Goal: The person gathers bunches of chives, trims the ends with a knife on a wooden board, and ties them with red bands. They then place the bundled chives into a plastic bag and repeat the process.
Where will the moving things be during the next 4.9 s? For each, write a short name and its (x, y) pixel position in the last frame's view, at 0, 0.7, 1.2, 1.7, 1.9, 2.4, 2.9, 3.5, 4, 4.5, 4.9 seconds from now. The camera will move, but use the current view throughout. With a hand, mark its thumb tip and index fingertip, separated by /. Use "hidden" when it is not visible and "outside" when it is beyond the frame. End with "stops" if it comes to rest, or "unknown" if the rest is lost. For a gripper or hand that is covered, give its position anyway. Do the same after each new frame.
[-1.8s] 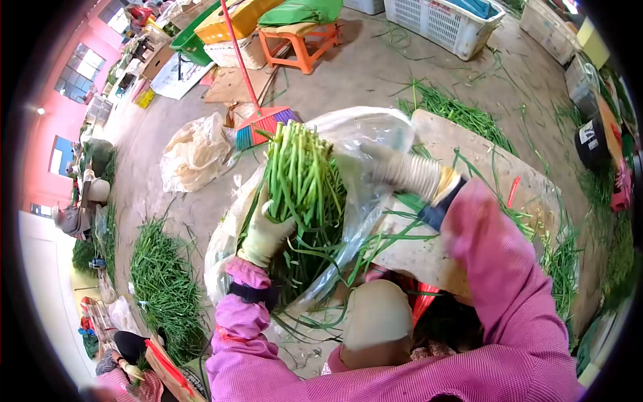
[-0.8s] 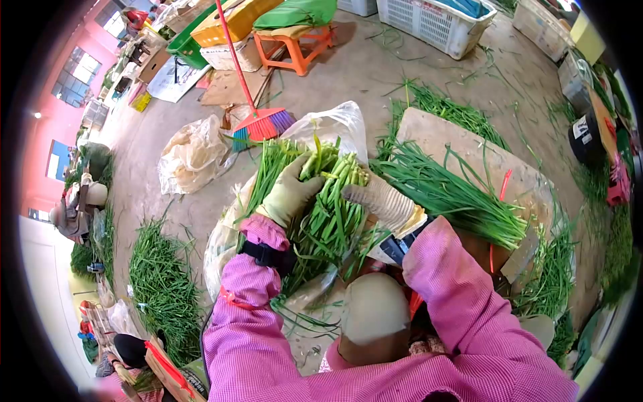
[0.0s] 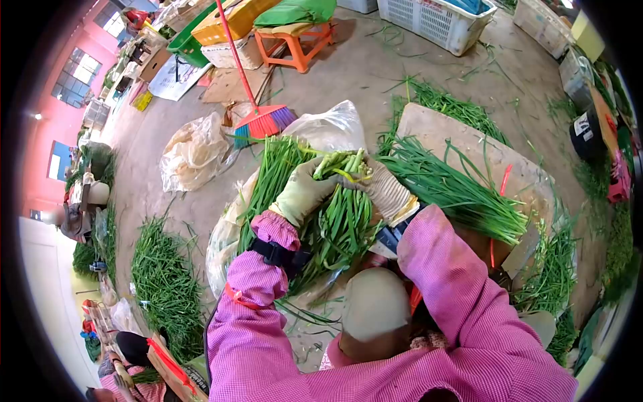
bunch of green chives: (340, 216) (346, 223) (423, 171) hidden (538, 399) (521, 393) (548, 368) hidden (590, 237) (622, 262) (589, 350)
left hand: (340, 173)/(339, 156) (343, 185)/(349, 177) (327, 201)/(330, 190) outside/(473, 319) outside/(500, 372) outside/(488, 398) outside/(516, 389) (586, 344)/(597, 317) (565, 279)/(575, 251) (586, 305)/(609, 280) (591, 353)/(589, 347)
right hand: (338, 178)/(340, 153) (363, 181)/(367, 169) (529, 59)/(491, 57) unknown

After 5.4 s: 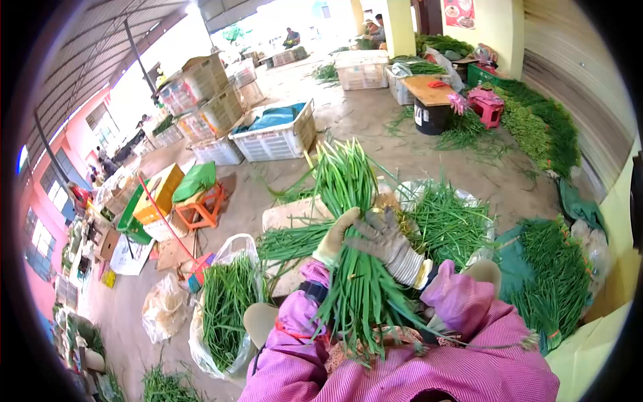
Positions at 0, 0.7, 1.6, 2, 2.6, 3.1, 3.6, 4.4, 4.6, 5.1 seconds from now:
bunch of green chives: (354, 241) (331, 235) (352, 237) (357, 244) (352, 258) (363, 271) (348, 277) (354, 290) (354, 298) (357, 300)
left hand: (351, 210)/(359, 204) (328, 274)/(327, 272) (311, 261)/(329, 223) (314, 264)/(334, 231) (308, 283)/(329, 246) (321, 288)/(341, 255) (306, 298)/(321, 264) (307, 295)/(333, 281) (312, 293)/(340, 282) (310, 291)/(336, 286)
right hand: (369, 245)/(348, 233) (409, 185)/(407, 188) (384, 237)/(407, 208) (398, 233)/(394, 229) (416, 219)/(413, 222) (396, 242)/(391, 233) (472, 205)/(475, 201) (419, 229)/(411, 229) (392, 274)/(381, 268) (411, 260)/(402, 263)

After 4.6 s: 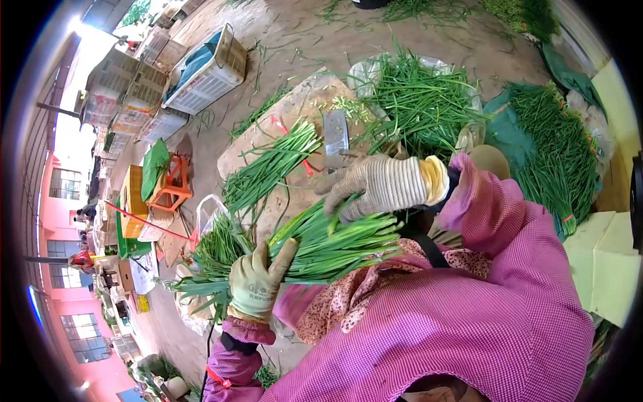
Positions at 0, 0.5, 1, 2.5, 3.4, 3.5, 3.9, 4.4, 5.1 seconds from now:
bunch of green chives: (316, 246) (319, 249) (319, 248) (315, 230) (315, 218) (323, 218) (325, 221) stops
left hand: (268, 257)/(289, 237) (262, 258)/(284, 246) (291, 243)/(309, 230) (280, 258)/(282, 224) (287, 256)/(276, 219) (289, 253)/(280, 216) (279, 259)/(287, 218) (302, 258)/(286, 218) (313, 269)/(298, 229)
right hand: (345, 211)/(330, 206) (374, 175)/(365, 178) (343, 210)/(341, 204) (374, 94)/(372, 110) (425, 113)/(439, 99) (384, 156)/(385, 156) (378, 192)/(363, 188) (360, 158)/(360, 159) (407, 132)/(404, 106)

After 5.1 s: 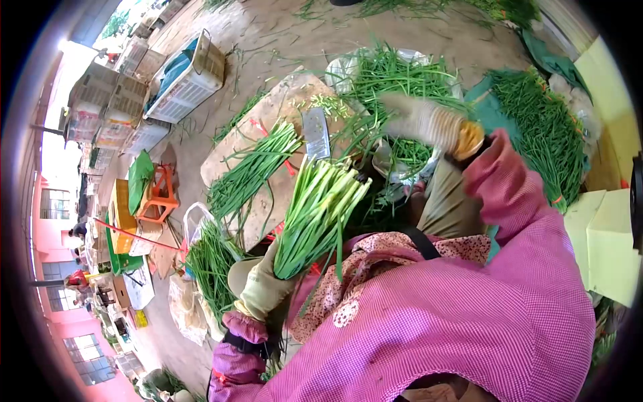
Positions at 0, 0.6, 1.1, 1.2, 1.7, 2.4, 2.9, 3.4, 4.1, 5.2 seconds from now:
bunch of green chives: (313, 221) (324, 227) (325, 227) (321, 227) (314, 227) (315, 230) (316, 231) (310, 237) (319, 232) (306, 239)
left hand: (301, 270)/(282, 231) (320, 280)/(309, 239) (317, 281)/(307, 237) (314, 282)/(305, 239) (311, 277)/(312, 255) (314, 282)/(320, 261) (313, 284)/(320, 260) (304, 291)/(310, 275) (319, 279)/(313, 248) (301, 293)/(306, 272)
right hand: (385, 124)/(381, 98) (345, 167)/(340, 157) (386, 133)/(387, 129) (412, 96)/(411, 94) (370, 153)/(378, 156) (336, 205)/(349, 186) (349, 196)/(351, 180) (405, 96)/(414, 86) (331, 211)/(336, 190) (367, 129)/(372, 127)

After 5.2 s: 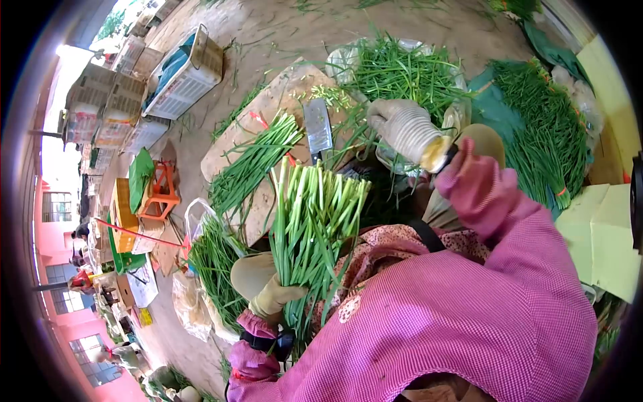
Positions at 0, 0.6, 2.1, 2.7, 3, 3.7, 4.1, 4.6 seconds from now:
bunch of green chives: (309, 233) (308, 236) (315, 242) (314, 233) (297, 221) (220, 203) (205, 204) (211, 203)
left hand: (305, 289)/(310, 267) (302, 287)/(311, 266) (315, 292)/(319, 274) (304, 290)/(312, 266) (291, 268)/(309, 251) (216, 214)/(235, 213) (161, 187)/(171, 181) (169, 195)/(177, 184)
right hand: (371, 119)/(375, 117) (379, 110)/(381, 114) (325, 208)/(318, 171) (387, 90)/(387, 80) (336, 165)/(341, 142) (355, 86)/(356, 73) (304, 208)/(292, 213) (317, 210)/(324, 222)

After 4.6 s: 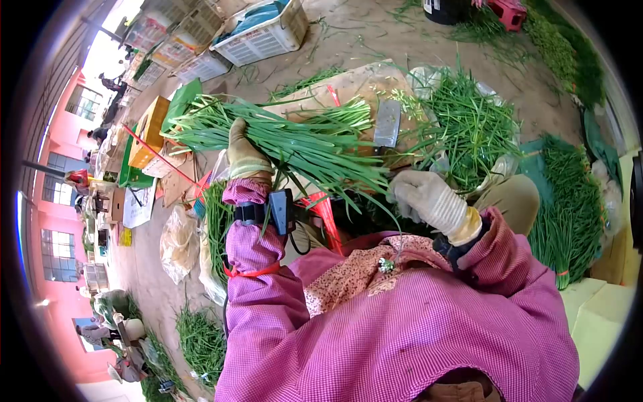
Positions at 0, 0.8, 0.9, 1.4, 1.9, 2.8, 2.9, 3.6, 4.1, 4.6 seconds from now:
bunch of green chives: (276, 143) (268, 147) (267, 148) (231, 168) (194, 199) (304, 171) (306, 179) (298, 184) (372, 237) (372, 234)
single long chive stalk: hidden hidden hidden (362, 214) (420, 147) hidden hidden hidden hidden hidden
left hand: (239, 116)/(250, 111) (218, 124)/(230, 116) (217, 124)/(228, 117) (194, 152)/(203, 145) (157, 185)/(166, 177) (304, 237)/(316, 220) (304, 247)/(314, 223) (294, 234)/(307, 220) (359, 307)/(342, 253) (372, 238)/(342, 204)
right hand: (395, 184)/(394, 198) (367, 172)/(372, 140) (359, 201)/(359, 185) (458, 244)/(456, 242) (590, 183)/(587, 174) (357, 185)/(331, 217) (372, 170)/(357, 175) (366, 171)/(320, 204) (363, 197)/(342, 219) (359, 217)/(363, 226)

